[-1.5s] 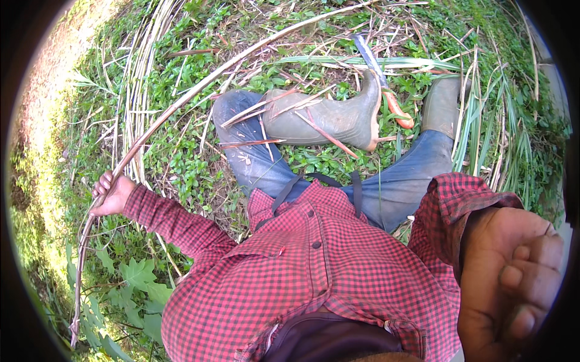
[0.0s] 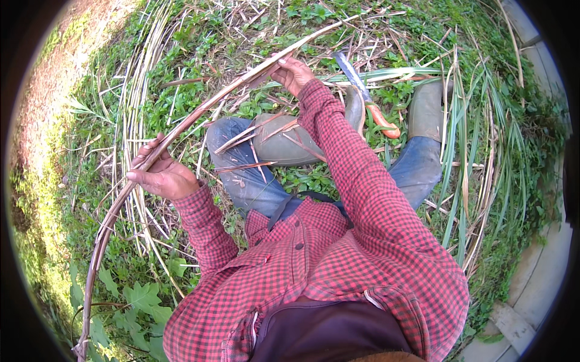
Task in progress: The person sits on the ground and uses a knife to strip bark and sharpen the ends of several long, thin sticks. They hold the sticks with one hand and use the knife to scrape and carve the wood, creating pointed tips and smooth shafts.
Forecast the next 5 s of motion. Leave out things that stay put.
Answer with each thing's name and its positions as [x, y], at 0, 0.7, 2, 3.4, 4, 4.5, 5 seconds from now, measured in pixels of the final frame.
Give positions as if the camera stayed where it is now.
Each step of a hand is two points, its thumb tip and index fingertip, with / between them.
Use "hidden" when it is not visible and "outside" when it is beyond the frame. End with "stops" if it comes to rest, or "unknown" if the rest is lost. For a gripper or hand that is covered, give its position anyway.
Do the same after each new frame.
machete with orange handle: [364, 96] [364, 96] [365, 59] [338, 61] [303, 55] [346, 52] [283, 49]
long thin cane stick: [195, 116] [192, 98] [203, 13] [196, 54] [183, 55] [184, 68] [190, 56]
left hand: [129, 179]/[145, 151] [122, 152]/[140, 132] [64, 151]/[71, 137] [138, 83]/[148, 70] [96, 105]/[119, 88] [100, 122]/[112, 106] [111, 101]/[131, 87]
right hand: [281, 60]/[275, 57] [388, 70]/[390, 74] [348, 108]/[357, 105] [341, 90]/[345, 91] [315, 88]/[331, 82] [354, 77]/[369, 74] [299, 81]/[304, 80]

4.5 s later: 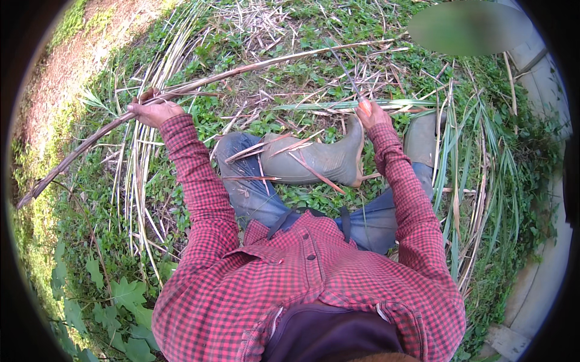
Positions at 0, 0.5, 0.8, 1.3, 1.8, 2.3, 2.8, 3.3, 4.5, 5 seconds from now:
machete with orange handle: [352, 83] [298, 75] outside [336, 115] [416, 156] [369, 142] [356, 135] [373, 150] stops
long thin cane stick: [204, 82] [211, 73] [219, 46] [322, 68] [322, 68] [316, 69] [330, 65] [369, 110] [387, 108] [379, 97]
brown cane piece with dry husk: hidden hidden hidden [130, 24] [388, 101] stops
left hand: [128, 108]/[141, 97] [141, 92]/[162, 84] [141, 61]/[168, 55] [130, 15]/[136, 32] [310, 84]/[315, 86] [232, 85]/[236, 83] [272, 82]/[275, 78] [345, 167]/[352, 156] [373, 141]/[371, 128] [364, 146]/[363, 139]
right hand: [357, 107]/[370, 104] [311, 102]/[315, 103] [316, 2]/[318, 5] [331, 131]/[330, 136] [395, 175]/[394, 176] [365, 177]/[365, 179] [352, 151]/[353, 153] [363, 124]/[354, 128] unknown

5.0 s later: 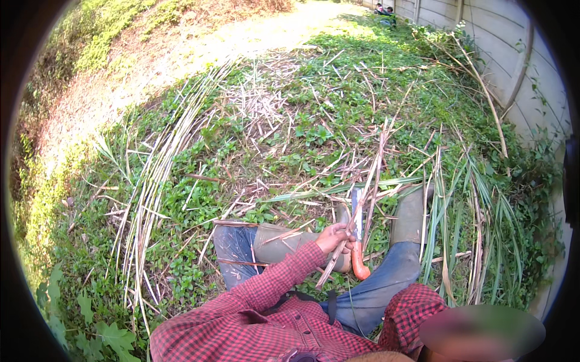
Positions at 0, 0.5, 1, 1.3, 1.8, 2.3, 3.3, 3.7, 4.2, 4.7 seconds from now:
long thin cane stick: [370, 181] [370, 179] [359, 178] [364, 182] [378, 187] [378, 191] [407, 198] [359, 186] [332, 208] [309, 188]
left hand: [351, 233]/[352, 226] [341, 232]/[343, 234] [339, 210]/[343, 213] [343, 218]/[345, 218] [307, 182]/[303, 181] [366, 214]/[365, 221] [281, 177]/[276, 170] [344, 217]/[343, 220] [301, 234]/[297, 244] [285, 232]/[281, 243]

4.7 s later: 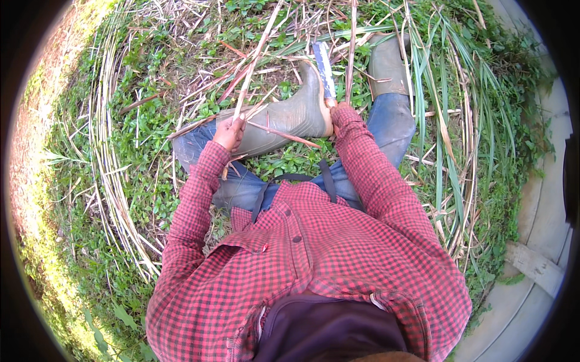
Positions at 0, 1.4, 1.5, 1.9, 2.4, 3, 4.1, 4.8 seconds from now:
machete with orange handle: [327, 83] [312, 74] [333, 44] [320, 37] [289, 73] [303, 79] [257, 107] [320, 108]
long thin cane stick: [256, 59] [290, 37] [293, 41] [246, 91] [257, 89] [271, 66] [231, 104] [258, 56]
left hand: [243, 115]/[243, 130] [213, 130]/[206, 133] [211, 136]/[202, 143] [190, 179]/[183, 184] [209, 178]/[186, 152] [227, 134]/[217, 135] [194, 117]/[198, 117] [236, 123]/[234, 129]
right hand: [331, 105]/[341, 106] [344, 88]/[356, 77] [349, 75]/[361, 66] [354, 65]/[364, 57] [314, 94]/[324, 81] [328, 96]/[337, 85] [295, 135]/[304, 123] [318, 135]/[321, 133]

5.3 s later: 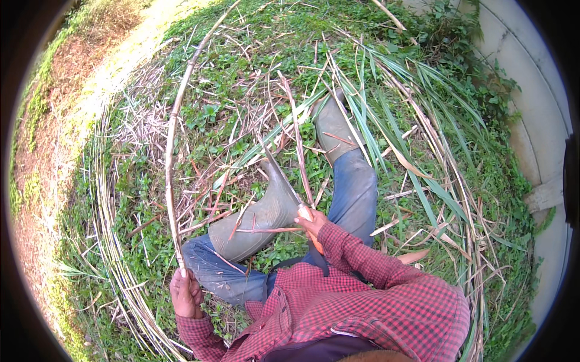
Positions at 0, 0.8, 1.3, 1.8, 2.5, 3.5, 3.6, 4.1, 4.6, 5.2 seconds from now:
machete with orange handle: [290, 190] [297, 194] [300, 195] [344, 154] [465, 192] [524, 180] [524, 179] [495, 217] [479, 262] [490, 276]
long thin cane stick: [172, 127] [103, 176] [76, 204] hidden hidden hidden hidden [149, 241] stops
long leafy cane stalk: hidden hidden hidden [466, 198] [459, 186] [492, 167] [486, 156] [438, 161] [415, 157] [417, 90]
left hand: [182, 269]/[190, 276] [149, 285]/[158, 291] [124, 296]/[132, 301] [95, 236]/[84, 233] [155, 241]/[152, 238] [198, 160]/[195, 146] [205, 144]/[203, 129] [363, 53]/[353, 54] [357, 56]/[342, 49] [384, 25]/[375, 22]
right hand: [296, 219]/[299, 217] [299, 217]/[303, 214] [299, 216]/[303, 213] [340, 197]/[348, 188] [459, 199]/[467, 199] [495, 208]/[503, 207] [496, 210]/[505, 208] [458, 248]/[464, 243] [415, 275]/[431, 264] [478, 244]/[499, 249]

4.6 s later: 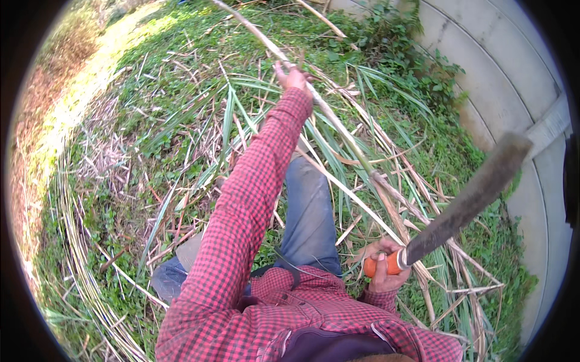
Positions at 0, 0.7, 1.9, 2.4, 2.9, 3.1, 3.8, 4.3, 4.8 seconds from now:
machete with orange handle: [444, 226] [459, 234] hidden hidden hidden [189, 78] [140, 90] [104, 113] [111, 97]
long leafy cane stalk: [349, 140] [341, 82] outside [135, 128] [144, 111] [143, 112] [113, 98] [90, 98] [94, 117]
left hand: [293, 67]/[279, 62] [313, 34]/[306, 32] outside/[179, 7] outside/[119, 14] [89, 5]/[97, 12] [79, 13]/[86, 19] unknown
right hand: [383, 254]/[396, 241] [435, 209]/[460, 209] unknown

